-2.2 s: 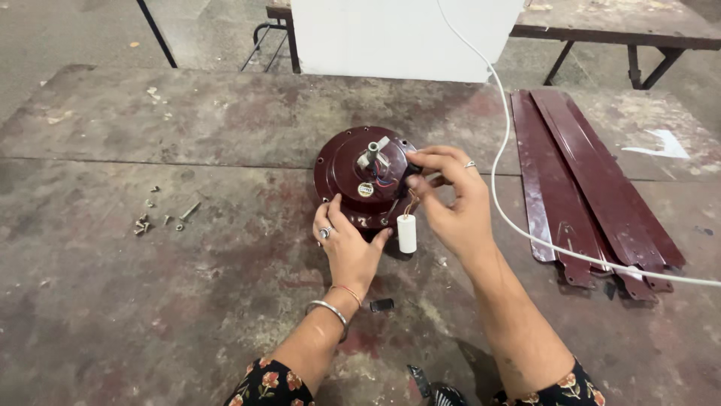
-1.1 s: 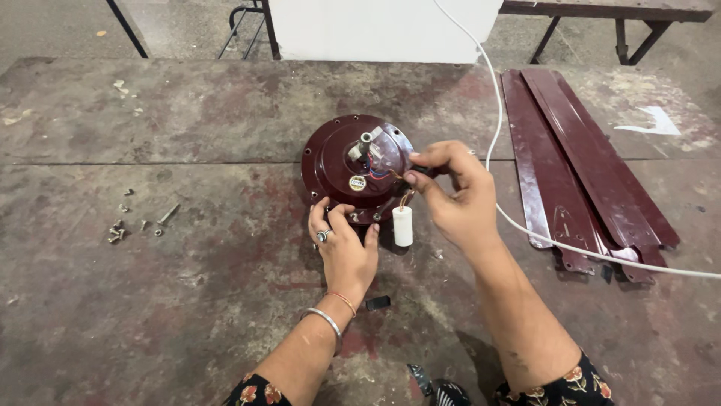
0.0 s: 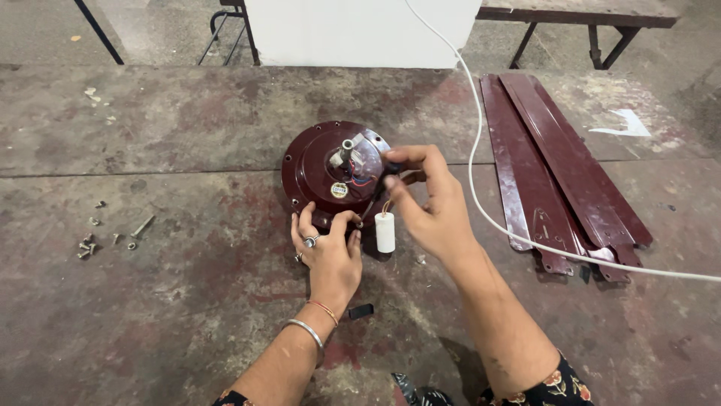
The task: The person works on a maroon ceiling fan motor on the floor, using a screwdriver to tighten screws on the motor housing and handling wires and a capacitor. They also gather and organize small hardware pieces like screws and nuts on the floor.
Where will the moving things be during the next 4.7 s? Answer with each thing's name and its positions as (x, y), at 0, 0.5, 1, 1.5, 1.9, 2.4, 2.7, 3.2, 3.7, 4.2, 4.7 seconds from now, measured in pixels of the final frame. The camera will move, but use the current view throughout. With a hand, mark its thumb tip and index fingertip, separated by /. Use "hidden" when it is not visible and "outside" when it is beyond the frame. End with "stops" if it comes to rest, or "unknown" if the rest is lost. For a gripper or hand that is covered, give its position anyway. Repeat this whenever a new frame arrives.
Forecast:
left hand: (357, 233)/(356, 220) (355, 232)/(347, 212) (357, 231)/(339, 208) (357, 231)/(347, 210) (358, 230)/(328, 201) (357, 227)/(312, 186) stops
right hand: (389, 182)/(396, 158) (382, 188)/(384, 165) (383, 181)/(394, 161) (395, 172)/(405, 160) (390, 173)/(404, 160) (400, 172)/(398, 157) (382, 189)/(386, 164) (386, 180)/(391, 162) (394, 177)/(394, 160) stops

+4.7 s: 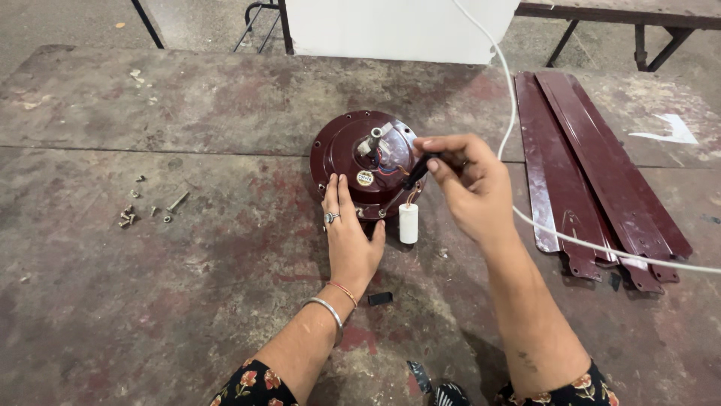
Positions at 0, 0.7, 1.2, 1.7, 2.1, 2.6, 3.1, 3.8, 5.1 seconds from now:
left hand: (381, 222)/(340, 174) (382, 222)/(339, 174) (384, 223)/(341, 174) (381, 222)/(338, 174) (383, 223)/(338, 175) (382, 223)/(339, 174) (383, 223)/(339, 175) (376, 222)/(380, 199) (379, 208)/(369, 204)
right hand: (431, 168)/(434, 151) (425, 166)/(430, 152) (431, 168)/(428, 151) (426, 167)/(423, 146) (428, 169)/(435, 149) (416, 181)/(414, 168) (429, 160)/(428, 143) (401, 229)/(399, 200) (392, 230)/(397, 198)

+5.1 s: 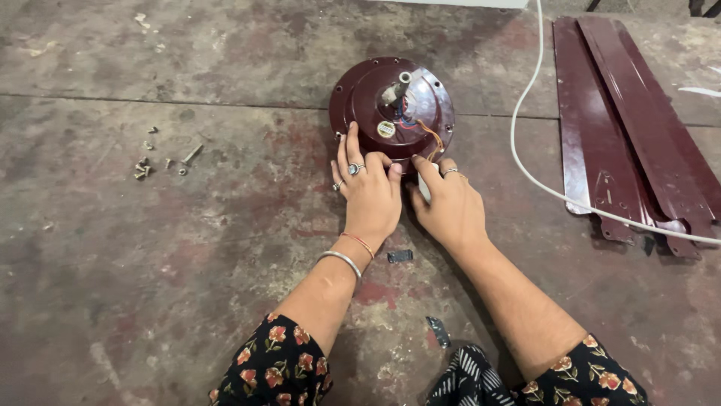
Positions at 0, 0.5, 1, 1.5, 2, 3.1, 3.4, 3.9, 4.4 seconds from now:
left hand: (398, 168)/(388, 163) (304, 164)/(293, 160) (160, 171)/(143, 144) (153, 173)/(118, 139) (151, 182)/(133, 141) (144, 130)/(146, 128) (155, 137)/(161, 121) (165, 163)/(177, 141) (192, 177)/(197, 159)
right hand: (411, 190)/(417, 157) (381, 208)/(392, 191) (214, 171)/(220, 154) (205, 174)/(210, 154) (208, 175)/(205, 147) (206, 175)/(208, 168) stops

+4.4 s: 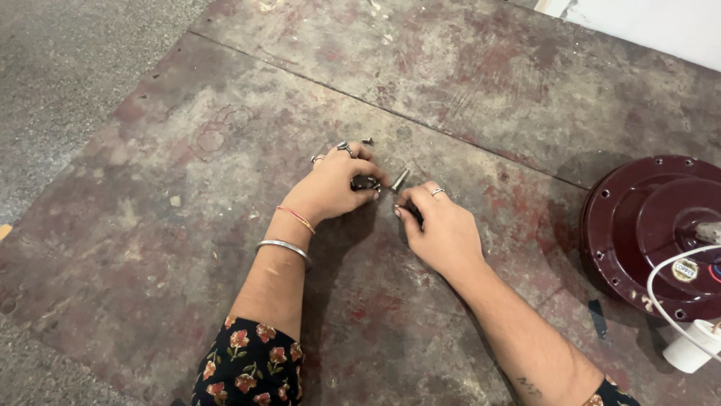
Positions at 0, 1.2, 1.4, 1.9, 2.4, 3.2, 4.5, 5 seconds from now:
black-handled screwdriver: (412, 211) (416, 213) (416, 213) (416, 212) (417, 212) (434, 201) (426, 200) (424, 201)
short steel screw: hidden (352, 181) (352, 181) (354, 154) (329, 132) hidden hidden hidden
left hand: (374, 200)/(386, 183) (349, 187)/(360, 168) (353, 189)/(361, 175) (350, 159)/(352, 151) (319, 129)/(328, 129) (360, 207)/(344, 194) (327, 139)/(317, 140) (358, 169)/(327, 158)
right hand: (399, 211)/(405, 202) (401, 212)/(405, 203) (400, 212)/(405, 202) (399, 213)/(405, 204) (399, 211)/(406, 202) (415, 198)/(415, 184) (406, 199)/(410, 188) (404, 201)/(409, 190)

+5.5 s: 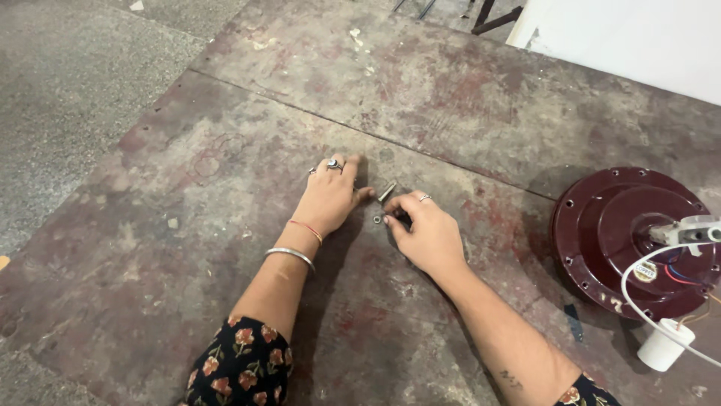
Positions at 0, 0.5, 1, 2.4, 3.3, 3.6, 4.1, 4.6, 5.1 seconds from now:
black-handled screwdriver: (404, 219) (400, 216) (397, 215) (447, 259) (437, 252) (440, 254) (439, 243) (432, 245) (389, 217)
small steel nut: (377, 219) (377, 219) (377, 219) (361, 208) (382, 174) (385, 169) stops
short steel screw: hidden hidden hidden hidden hidden hidden (367, 204) (362, 217) (362, 220)
left hand: (373, 192)/(356, 155) (380, 156)/(352, 138) (394, 143)/(380, 135) (313, 172)/(325, 158) (335, 195)/(354, 167) (335, 220)/(364, 168) (322, 188)/(342, 162) (339, 203)/(358, 190) (343, 187)/(348, 178)
right hand: (386, 219)/(392, 208) (383, 216)/(389, 207) (382, 214)/(387, 206) (377, 234)/(370, 212) (381, 212)/(391, 170) (383, 210)/(395, 175) (373, 212)/(372, 200) (370, 217)/(365, 209) (367, 225)/(364, 217)

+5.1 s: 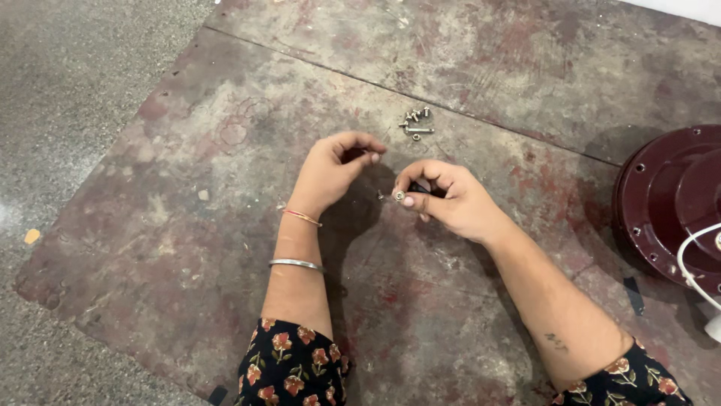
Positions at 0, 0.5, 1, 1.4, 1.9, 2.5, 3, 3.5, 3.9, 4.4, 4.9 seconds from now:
black-handled screwdriver: (428, 191) (437, 182) (431, 184) (434, 188) (484, 228) (631, 289) outside outside outside outside outside
maroon fan motor: (685, 206) (685, 206) (685, 206) (685, 206) (685, 206) (685, 206) (667, 197) (675, 207) (667, 198) (679, 216) (655, 208)
white cylindrical capacitor: (714, 327) (714, 327) (714, 327) (714, 327) (714, 327) (714, 327) (714, 327) (714, 327) outside outside hidden
short steel screw: (399, 195) (409, 172) hidden hidden hidden hidden hidden hidden hidden hidden hidden
short steel screw: (375, 157) (384, 157) (374, 178) (371, 184) hidden hidden hidden hidden hidden hidden hidden
left hand: (374, 159)/(378, 149) (375, 156)/(379, 142) (360, 183)/(383, 162) (375, 176)/(401, 135) (412, 169)/(409, 141) (465, 192)/(469, 175) (674, 227)/(626, 184) (657, 234)/(624, 200) (662, 259)/(659, 226) outside outside
right hand: (404, 200)/(400, 191) (419, 176)/(418, 162) (414, 193)/(410, 178) (412, 193)/(410, 176) (415, 185)/(418, 166) (604, 283)/(644, 274) outside outside outside (704, 262)/outside outside

